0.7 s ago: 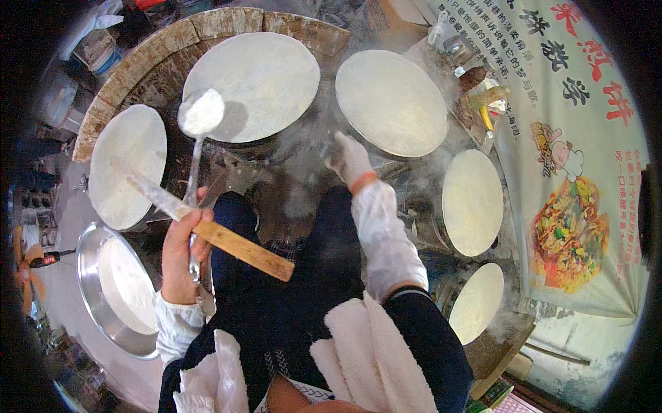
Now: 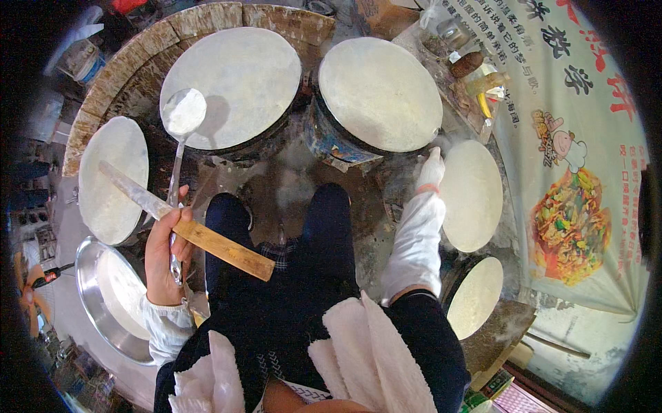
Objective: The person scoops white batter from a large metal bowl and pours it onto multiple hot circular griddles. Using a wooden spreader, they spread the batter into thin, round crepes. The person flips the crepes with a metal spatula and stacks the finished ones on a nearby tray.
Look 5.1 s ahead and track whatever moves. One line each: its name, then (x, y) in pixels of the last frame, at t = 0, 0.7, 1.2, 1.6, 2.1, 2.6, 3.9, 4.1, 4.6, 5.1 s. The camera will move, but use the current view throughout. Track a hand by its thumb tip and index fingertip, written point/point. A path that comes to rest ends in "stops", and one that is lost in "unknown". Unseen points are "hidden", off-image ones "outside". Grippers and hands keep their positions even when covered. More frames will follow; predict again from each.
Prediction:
metal ladle: (176, 173) (135, 245) (123, 321) (129, 337) (121, 292) (149, 281) (232, 362) (234, 391) (149, 314) (158, 349)
long spatula with wooden handle: (186, 225) (158, 283) (144, 335) (148, 348) (146, 316) (157, 315) (207, 366) (214, 391) (166, 345) (172, 345)
left hand: (172, 210)/(183, 190) (144, 277)/(149, 250) (133, 333)/(133, 320) (140, 349)/(137, 335) (133, 315)/(133, 294) (141, 311)/(157, 291) (196, 376)/(226, 351) (205, 401)/(234, 380) (161, 345)/(167, 318) (173, 350)/(177, 342)
right hand: (436, 147)/(422, 151) (281, 142)/(280, 143) (296, 204)/(295, 206) (256, 217)/(257, 214) (295, 224)/(294, 220) (325, 284)/(323, 273) (337, 337)/(338, 323) (338, 336)/(339, 321) (285, 326)/(268, 312) (206, 341)/(195, 327)

